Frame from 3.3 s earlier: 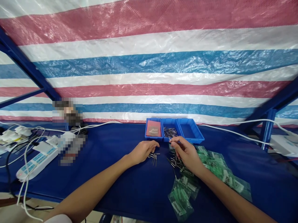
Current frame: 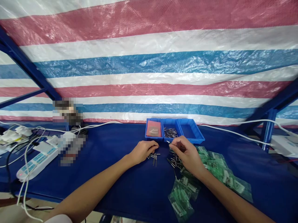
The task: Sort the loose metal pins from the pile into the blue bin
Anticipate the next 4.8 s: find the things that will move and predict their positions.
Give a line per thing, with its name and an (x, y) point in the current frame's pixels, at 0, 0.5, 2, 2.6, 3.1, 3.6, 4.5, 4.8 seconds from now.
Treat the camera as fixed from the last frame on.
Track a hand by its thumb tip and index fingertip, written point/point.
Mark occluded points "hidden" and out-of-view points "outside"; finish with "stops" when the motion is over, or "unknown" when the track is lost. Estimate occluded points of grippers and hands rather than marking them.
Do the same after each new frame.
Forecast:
small bunch of metal pins: (154, 157) (154, 157) (154, 157) (154, 157) (154, 157) (154, 155) (159, 150) (160, 149)
left hand: (158, 147)/(159, 148) (158, 147)/(159, 148) (158, 147)/(159, 148) (158, 147)/(159, 148) (158, 148)/(160, 149) (162, 162)/(160, 152) (164, 152)/(163, 150) (163, 152)/(162, 150)
right hand: (171, 144)/(172, 146) (174, 140)/(173, 143) (172, 142)/(174, 144) (177, 137)/(173, 138) (165, 154)/(165, 151) (166, 158)/(171, 155) (168, 152)/(171, 155) (168, 153)/(171, 157)

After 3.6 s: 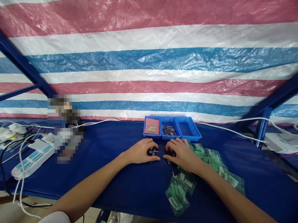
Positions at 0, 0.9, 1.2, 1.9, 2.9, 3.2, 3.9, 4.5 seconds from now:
metal pin: hidden hidden hidden hidden (171, 142) (169, 139) (171, 136) (172, 136)
small bunch of metal pins: (152, 152) (157, 147) stops
left hand: (160, 159)/(158, 149) (162, 149)/(161, 147) stops
right hand: (164, 155)/(169, 152) (166, 149)/(169, 152) (166, 150)/(169, 154) (167, 144)/(167, 148) (172, 140)/(174, 143) (173, 140)/(174, 144) (175, 138)/(170, 136) (176, 138)/(171, 137)

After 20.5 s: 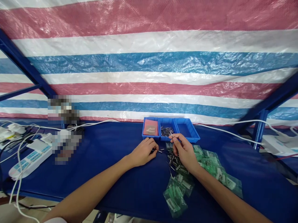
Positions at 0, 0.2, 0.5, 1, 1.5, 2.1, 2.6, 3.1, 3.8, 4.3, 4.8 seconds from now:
metal pin: (171, 136) (170, 136) (171, 136) (166, 139) (164, 141) (164, 141) (164, 140) (168, 138) stops
right hand: (173, 137)/(170, 137) (172, 138)/(171, 137) (172, 138)/(172, 137) (168, 140)/(167, 143) (166, 142)/(166, 144) (166, 142)/(166, 144) (165, 142)/(165, 143) (169, 138)/(168, 138) stops

